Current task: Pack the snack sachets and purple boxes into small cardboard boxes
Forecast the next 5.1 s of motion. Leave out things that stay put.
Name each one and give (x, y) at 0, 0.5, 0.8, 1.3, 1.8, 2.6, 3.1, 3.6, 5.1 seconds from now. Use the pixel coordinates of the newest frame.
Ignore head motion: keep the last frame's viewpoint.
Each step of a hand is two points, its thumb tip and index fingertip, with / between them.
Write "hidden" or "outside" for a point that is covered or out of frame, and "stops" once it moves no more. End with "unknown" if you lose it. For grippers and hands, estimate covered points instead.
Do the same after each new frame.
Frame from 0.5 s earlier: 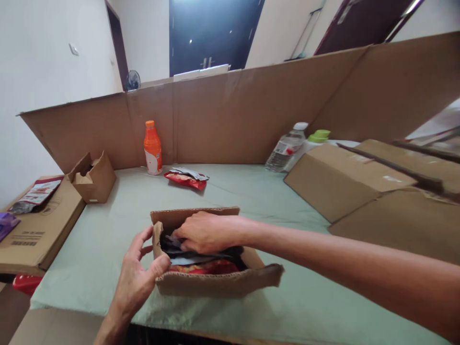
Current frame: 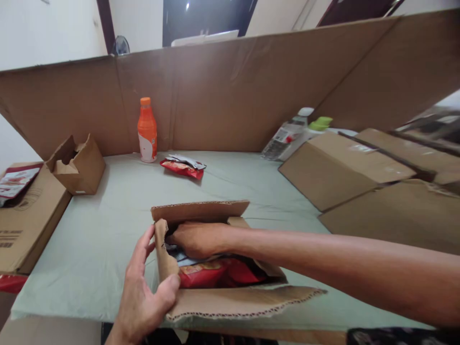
small taped cardboard box: (216, 264) (222, 261) (227, 260) (218, 263) (207, 241) (303, 161) (318, 174) stops
small cardboard box with torn flaps: (78, 166) (78, 166) (78, 166) (78, 166) (78, 166) (78, 166) (78, 166) (116, 189) (175, 239)
white snack sachet with meat pictures: (191, 244) (208, 242) (208, 242) hidden hidden hidden hidden hidden hidden
red snack sachet: (181, 170) (181, 170) (181, 170) (181, 170) (181, 170) (181, 170) (181, 170) (181, 170) (229, 213)
white snack sachet with meat pictures: (186, 160) (186, 160) (186, 160) (186, 160) (186, 160) (186, 160) (186, 160) (186, 160) (237, 194)
left hand: (173, 271)/(156, 226) (176, 316)/(169, 254) (169, 271)/(168, 246) (164, 265)/(174, 244) (163, 236)/(170, 223) (190, 242)/(195, 222) (97, 195)/(88, 181) (115, 204)/(113, 204) (137, 271)/(128, 250)

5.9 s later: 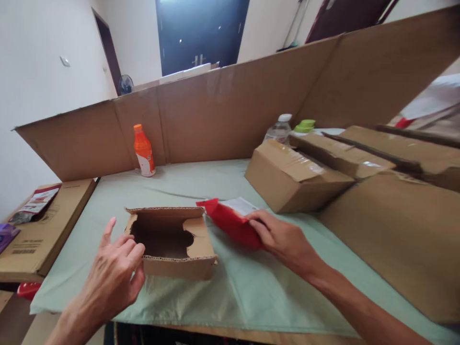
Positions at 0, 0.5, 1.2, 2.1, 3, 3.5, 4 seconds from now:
small cardboard box with torn flaps: (171, 241) (169, 244) (181, 260) (179, 260) (177, 259) (176, 258) (172, 266)
red snack sachet: (231, 224) (221, 188) (168, 257) (175, 259) stops
white snack sachet with meat pictures: (243, 206) (243, 206) (243, 206) hidden (160, 244) (164, 245) (164, 245)
left hand: (136, 259)/(144, 261) (128, 268)/(136, 265) (134, 277)/(142, 275) (133, 277)/(144, 274) (134, 276)/(143, 275) (133, 276)/(145, 269) (137, 279)/(145, 275)
right hand: (251, 222)/(244, 224) (224, 201)/(227, 202) (173, 249)/(170, 257) unknown

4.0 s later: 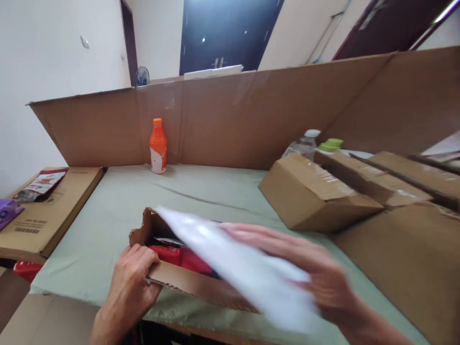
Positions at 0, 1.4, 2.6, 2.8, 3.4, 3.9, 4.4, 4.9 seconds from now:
small cardboard box with torn flaps: (183, 264) (192, 253) (192, 239) (193, 238) (200, 240) (197, 241) (233, 247) (375, 250)
red snack sachet: (180, 258) (180, 258) (187, 248) (197, 246) hidden hidden hidden hidden
white snack sachet with meat pictures: hidden (190, 238) (178, 233) (195, 230) (195, 230) hidden hidden hidden
left hand: (148, 273)/(157, 270) (149, 267)/(160, 262) (165, 259)/(151, 230) (162, 254)/(141, 219) (161, 238)/(156, 217) (161, 242)/(167, 227) (182, 243)/(193, 228) (349, 268)/(339, 244)

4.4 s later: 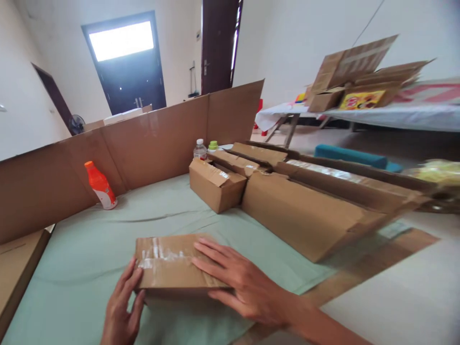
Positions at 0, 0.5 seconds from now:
small cardboard box with torn flaps: (180, 268) (257, 220)
left hand: (140, 290)/(143, 269) (256, 240)/(245, 223)
right hand: (211, 289)/(191, 262) (273, 230)/(276, 217)

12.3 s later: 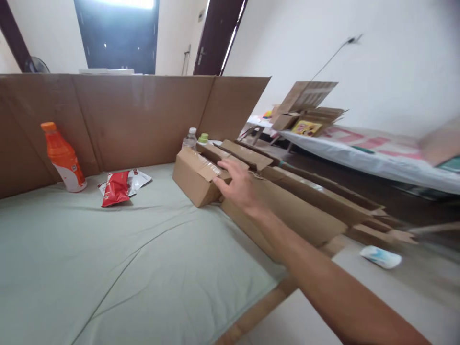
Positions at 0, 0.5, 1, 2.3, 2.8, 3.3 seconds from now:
small taped cardboard box: (199, 176) (196, 181) (180, 258) hidden hidden hidden
bunch of red and white snack sachets: hidden hidden (173, 262) (140, 206) (151, 206) (151, 206)
long cardboard box: (291, 216) (291, 216) (291, 216) (291, 216) (287, 219) (255, 299)
right hand: (211, 178)/(209, 166) (200, 173)/(197, 171) (200, 275)/(192, 277) (148, 199)/(152, 202) (260, 191)/(273, 190) (271, 333)/(262, 339)

